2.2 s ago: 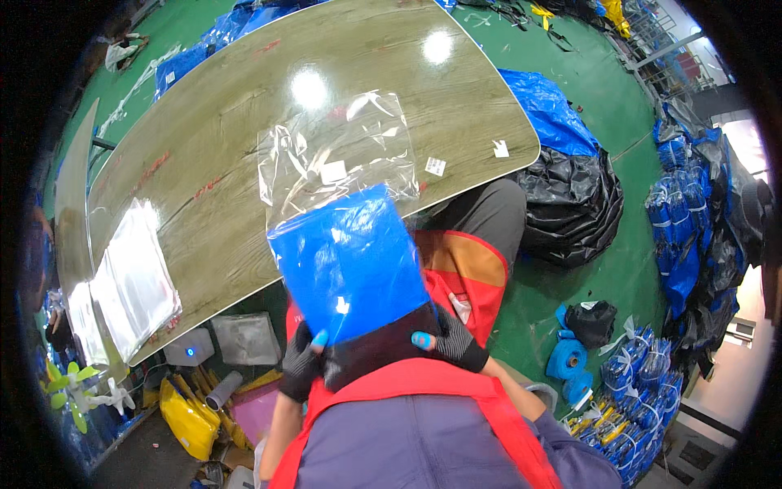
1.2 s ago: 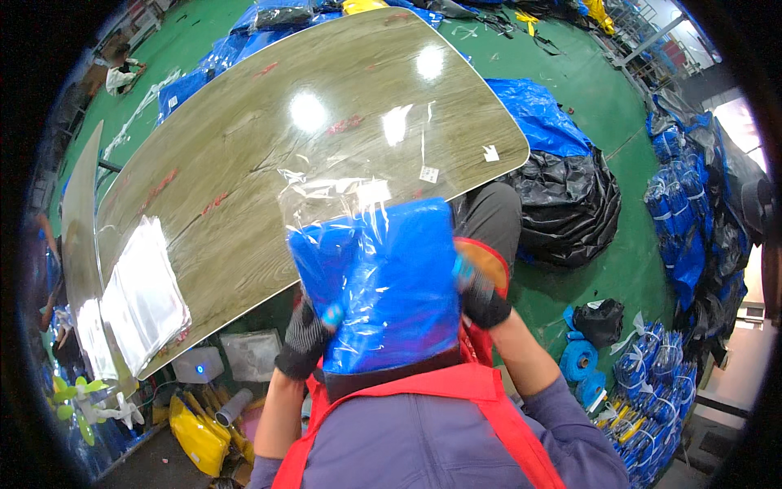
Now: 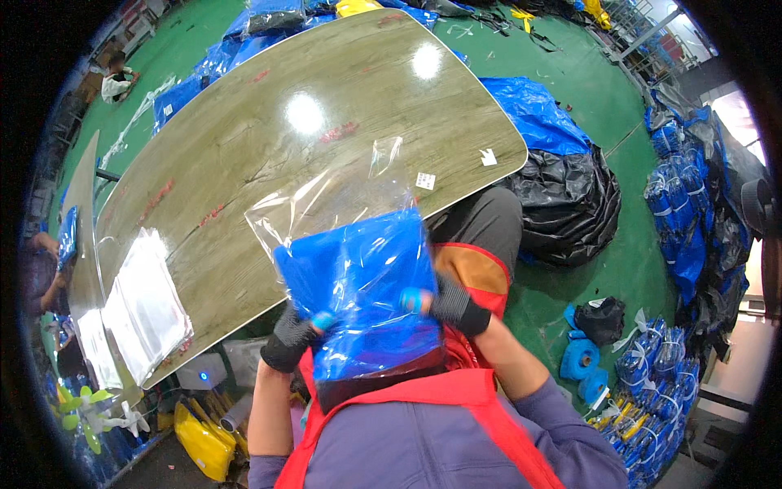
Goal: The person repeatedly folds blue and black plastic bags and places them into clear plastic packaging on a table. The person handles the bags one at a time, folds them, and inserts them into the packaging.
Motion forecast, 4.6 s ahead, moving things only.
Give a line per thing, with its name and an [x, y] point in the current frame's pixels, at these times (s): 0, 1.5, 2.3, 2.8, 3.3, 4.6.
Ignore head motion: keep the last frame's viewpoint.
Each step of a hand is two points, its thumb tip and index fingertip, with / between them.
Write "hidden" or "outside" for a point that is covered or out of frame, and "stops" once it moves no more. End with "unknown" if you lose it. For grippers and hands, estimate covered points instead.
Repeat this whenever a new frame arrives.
blue and black plastic bag: [364, 300] [353, 282] [368, 296] [368, 296] [370, 296] [349, 282]
clear plastic packaging sleeve: [352, 263] [353, 275] [368, 307] [370, 306] [369, 292] [342, 262]
left hand: [325, 309]/[322, 279] [330, 348]/[325, 309] [307, 260]/[291, 232] [303, 280]/[304, 278] [276, 234]/[279, 237] [262, 191]/[279, 190]
right hand: [407, 292]/[397, 263] [424, 304]/[397, 267] [402, 239]/[400, 207] [413, 242]/[398, 221] [411, 205]/[411, 209] [380, 144]/[375, 151]

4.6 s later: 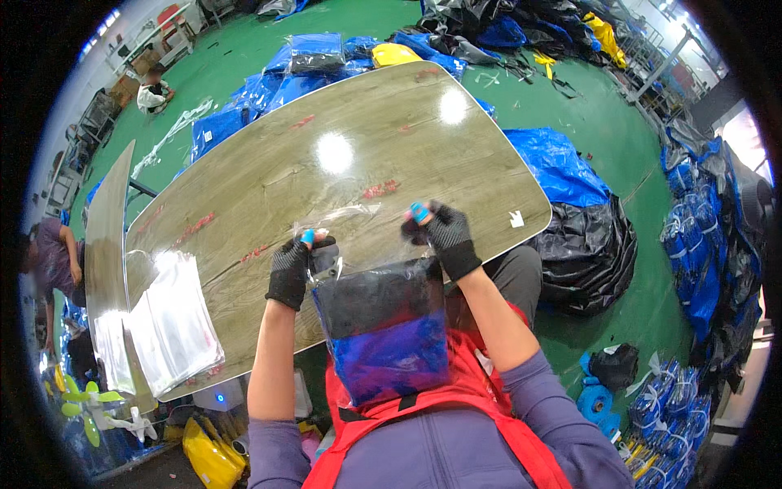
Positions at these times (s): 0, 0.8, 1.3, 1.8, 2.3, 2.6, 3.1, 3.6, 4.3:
blue and black plastic bag: [385, 330] [382, 323] [388, 320] [396, 326] [273, 75] hidden hidden hidden hidden
clear plastic packaging sleeve: [380, 312] [378, 308] [387, 317] [395, 323] [271, 74] hidden hidden hidden hidden
blue and black plastic bag: [574, 214] [574, 214] [574, 214] [574, 214] [557, 204] [594, 130] [517, 217] [462, 224] [393, 244]
thin adhesive backing strip: [360, 210] [513, 106] [456, 146] stops
left hand: [308, 238]/[323, 238] [282, 232]/[297, 229] [295, 317]/[310, 305] [327, 309]/[300, 275] [198, 154]/[206, 145] [304, 210]/[316, 207] [181, 232]/[201, 210] [258, 235]/[259, 227] [311, 377]/[315, 365]
right hand: [421, 205]/[415, 211] [488, 84]/[481, 94] [458, 285]/[441, 270] [447, 272]/[443, 245] [532, 235]/[539, 234] [617, 138]/[616, 130] [509, 370]/[499, 366] [571, 369]/[565, 324] [534, 202]/[547, 215]

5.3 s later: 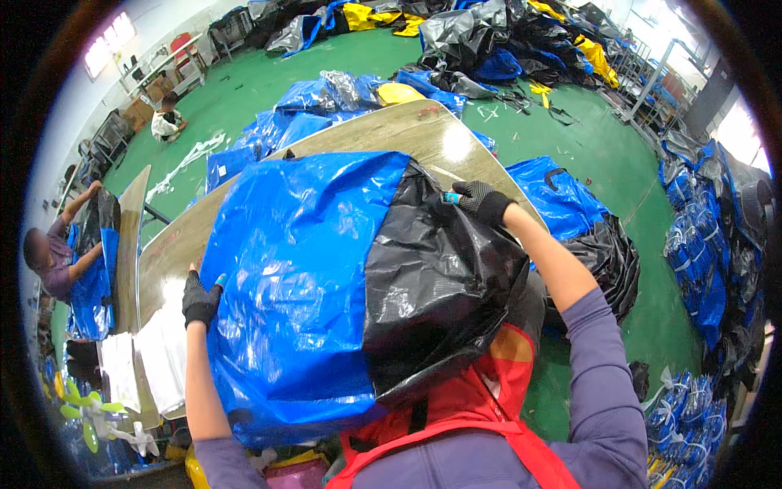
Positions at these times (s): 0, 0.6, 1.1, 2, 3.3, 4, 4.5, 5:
blue and black plastic bag: [348, 291] [369, 273] [394, 295] [367, 295] [360, 260] [384, 285] [403, 285] [408, 291]
left hand: [218, 279]/[190, 265] [370, 294]/[372, 252] [400, 239]/[391, 220] [503, 366]/[508, 353] [387, 241]/[376, 205] [322, 227]/[311, 185] [352, 233]/[342, 215] [435, 256]/[439, 219]
right hand: [446, 200]/[450, 191] [498, 278]/[496, 278] [566, 251]/[573, 228] [437, 209]/[453, 173] [414, 140]/[417, 118] [457, 264]/[435, 245] [474, 248]/[467, 206] [509, 206]/[523, 189]

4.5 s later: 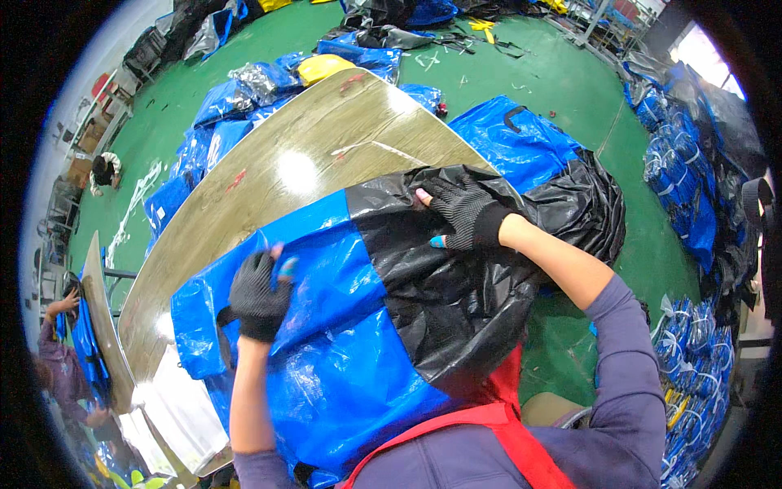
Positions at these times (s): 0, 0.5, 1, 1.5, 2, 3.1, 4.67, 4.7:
blue and black plastic bag: [360, 318] [368, 315] [343, 315] [362, 301] [348, 298] [316, 304] [362, 274] [367, 284]
left hand: [294, 263]/[278, 244] [394, 258]/[388, 215] [322, 273]/[304, 240] [411, 284]/[415, 229] [271, 379]/[283, 364] [210, 411]/[196, 397] [386, 265]/[389, 223] [399, 266]/[405, 225]
right hand: [436, 237]/[419, 191] [469, 180]/[482, 154] [408, 205]/[387, 154] [496, 311]/[476, 277] [431, 226]/[430, 216] [433, 222]/[440, 208] [459, 301]/[445, 287] [461, 298]/[451, 286]

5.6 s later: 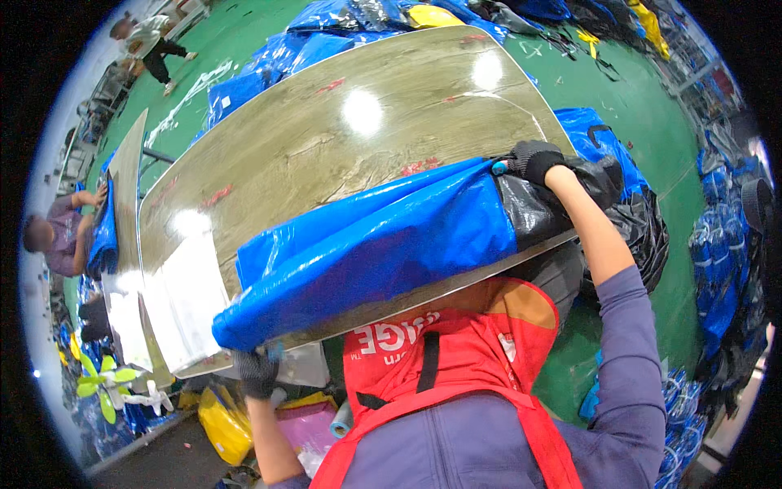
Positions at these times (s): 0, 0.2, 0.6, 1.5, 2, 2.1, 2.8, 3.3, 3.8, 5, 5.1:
blue and black plastic bag: [409, 238] [412, 232] [431, 230] [445, 222] [390, 248] [386, 247] [375, 256] [389, 244] [438, 223] [399, 236] [401, 253]
left hand: [267, 337]/[233, 317] [264, 278]/[254, 277] [365, 251]/[343, 206] [513, 229]/[500, 177] [450, 288]/[447, 259] [425, 253]/[415, 210] [266, 297]/[239, 289] [330, 299]/[307, 247] [460, 232]/[477, 192] [390, 284]/[383, 271] [378, 291]/[368, 299]
right hand: [497, 168]/[519, 164] [499, 162]/[523, 163] [496, 166]/[520, 168] [595, 199]/[591, 194] [441, 263]/[432, 213] [457, 220]/[461, 177] [348, 259]/[341, 224] [395, 273]/[382, 254] [391, 289]/[377, 261] [460, 244]/[458, 219] [451, 261]/[444, 234]

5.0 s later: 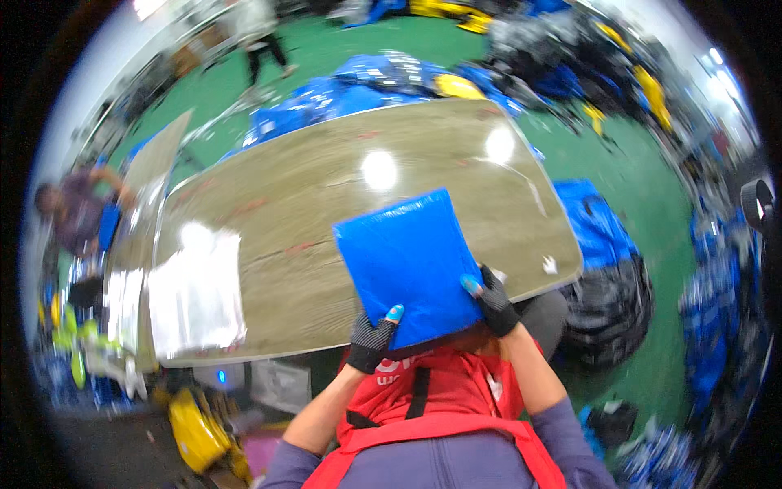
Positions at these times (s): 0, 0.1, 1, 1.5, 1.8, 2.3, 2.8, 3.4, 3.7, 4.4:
blue and black plastic bag: [409, 269] [407, 286] [426, 256] [375, 351] [376, 361] [385, 347] [388, 353] [395, 367] [403, 378] [401, 373]
clear plastic packaging sleeve: [198, 293] [198, 293] [303, 282] [324, 254] [338, 247] [363, 246] [383, 239] [399, 254] [400, 280] [394, 264]
left hand: [395, 309]/[389, 300] [382, 318]/[370, 326] [322, 285]/[318, 282] [349, 310]/[347, 304] [346, 326]/[343, 310] [326, 307]/[323, 293] [348, 304]/[328, 281] [344, 318]/[345, 314] [367, 368]/[366, 345] [355, 323]/[353, 314]
right hand: [460, 280]/[460, 262] [451, 294]/[447, 274] [481, 276]/[476, 249] [418, 365]/[409, 335] [414, 287]/[414, 288] [422, 303]/[446, 271] [431, 300]/[434, 297] [471, 344]/[470, 327] [437, 382]/[442, 342] [468, 357]/[462, 347]

